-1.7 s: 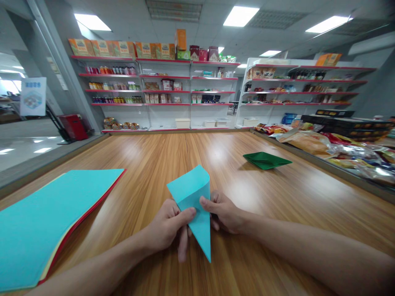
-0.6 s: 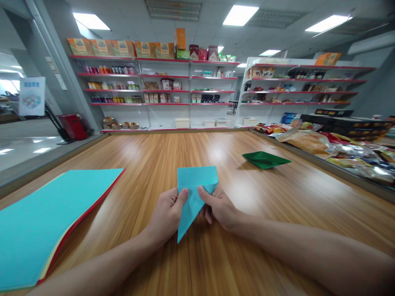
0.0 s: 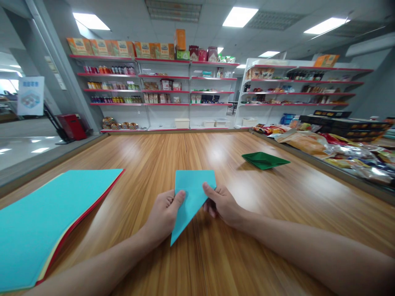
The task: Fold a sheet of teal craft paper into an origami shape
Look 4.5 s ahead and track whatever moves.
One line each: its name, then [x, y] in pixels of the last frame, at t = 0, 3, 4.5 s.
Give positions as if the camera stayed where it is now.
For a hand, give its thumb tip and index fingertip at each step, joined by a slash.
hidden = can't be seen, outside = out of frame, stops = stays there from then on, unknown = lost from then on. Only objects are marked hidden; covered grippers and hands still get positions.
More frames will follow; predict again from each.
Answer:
folded teal paper: [191, 196] hidden [188, 188]

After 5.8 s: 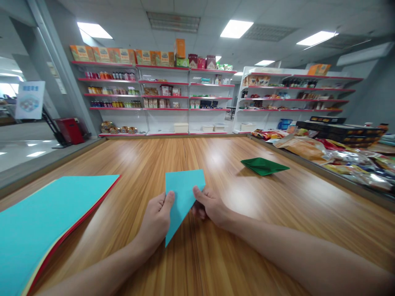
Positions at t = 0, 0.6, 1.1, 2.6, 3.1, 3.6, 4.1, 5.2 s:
left hand: [180, 192]/[174, 211] [184, 197]/[184, 217] [184, 197]/[184, 215] [183, 199]/[176, 217] [183, 199]/[178, 215] [182, 199]/[176, 217] [181, 199]/[172, 218] [181, 198]/[177, 220]
right hand: [195, 185]/[197, 214] [189, 196]/[195, 217] [197, 184]/[200, 211] [202, 179]/[205, 205] [197, 184]/[205, 211] [197, 186]/[202, 216] [188, 199]/[197, 230] [179, 215]/[187, 247]

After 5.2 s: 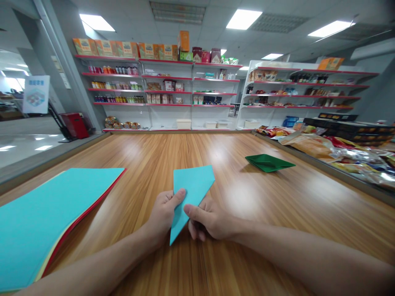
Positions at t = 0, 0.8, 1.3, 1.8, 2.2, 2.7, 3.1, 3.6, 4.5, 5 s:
folded teal paper: [189, 192] [190, 188] [186, 183] [181, 178] [181, 178] [183, 180] [188, 186] [191, 187] [201, 175] [196, 178]
left hand: [188, 190]/[183, 210] [184, 187]/[183, 208] [189, 188]/[183, 214] [182, 185]/[174, 215] [181, 184]/[174, 212] [183, 188]/[175, 214] [186, 191]/[176, 221] [188, 189]/[189, 215] [197, 200]/[185, 224] [194, 201]/[182, 225]
right hand: [186, 205]/[193, 236] [182, 211]/[192, 238] [190, 193]/[196, 223] [182, 215]/[193, 243] [180, 227]/[196, 252] [181, 214]/[194, 238] [185, 209]/[187, 231] [186, 210]/[195, 233] [195, 188]/[207, 206] [206, 172]/[215, 191]

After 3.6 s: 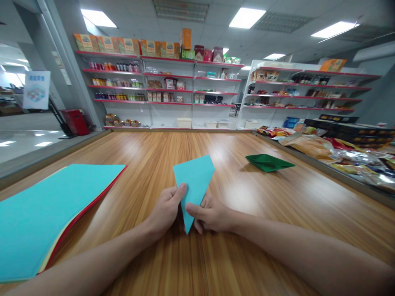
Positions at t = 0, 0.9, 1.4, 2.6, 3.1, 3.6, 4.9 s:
folded teal paper: [193, 183] [203, 171] [198, 175] [202, 170] [195, 171] [206, 173] [207, 175]
left hand: [190, 185]/[191, 210] [199, 195]/[187, 218] [196, 196]/[184, 219] [199, 196]/[188, 218] [193, 194]/[184, 218] [201, 200]/[191, 221] [201, 202]/[192, 226]
right hand: [188, 204]/[196, 227] [197, 184]/[208, 201] [208, 169]/[216, 188] [197, 184]/[210, 204] [229, 155]/[228, 172] [199, 188]/[210, 205] [196, 194]/[204, 209]

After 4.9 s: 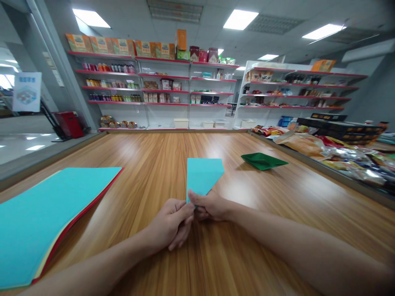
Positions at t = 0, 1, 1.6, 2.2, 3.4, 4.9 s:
folded teal paper: [201, 175] [193, 176] [188, 191] [177, 180] [169, 177] [193, 183]
left hand: [195, 201]/[187, 225] [193, 197]/[183, 219] [196, 196]/[192, 217] [184, 184]/[179, 210] [190, 192]/[181, 214] [196, 200]/[194, 233]
right hand: [190, 194]/[199, 209] [211, 165]/[216, 184] [199, 174]/[204, 200] [184, 203]/[192, 230] [181, 212]/[196, 233] [188, 224]/[202, 234]

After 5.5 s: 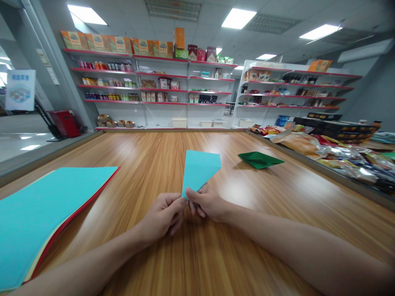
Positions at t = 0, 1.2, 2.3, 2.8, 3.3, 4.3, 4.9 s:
folded teal paper: [198, 169] [191, 173] [195, 172] [187, 171] [201, 173] [188, 172] [190, 167]
left hand: [189, 197]/[184, 216] [191, 196]/[182, 217] [189, 197]/[184, 214] [182, 194]/[177, 213] [191, 198]/[188, 217] [186, 193]/[183, 208] [173, 182]/[173, 201]
right hand: [187, 189]/[194, 208] [204, 165]/[208, 186] [196, 182]/[208, 189] [212, 158]/[215, 174] [184, 197]/[194, 214] [202, 168]/[209, 186] [204, 165]/[210, 180]

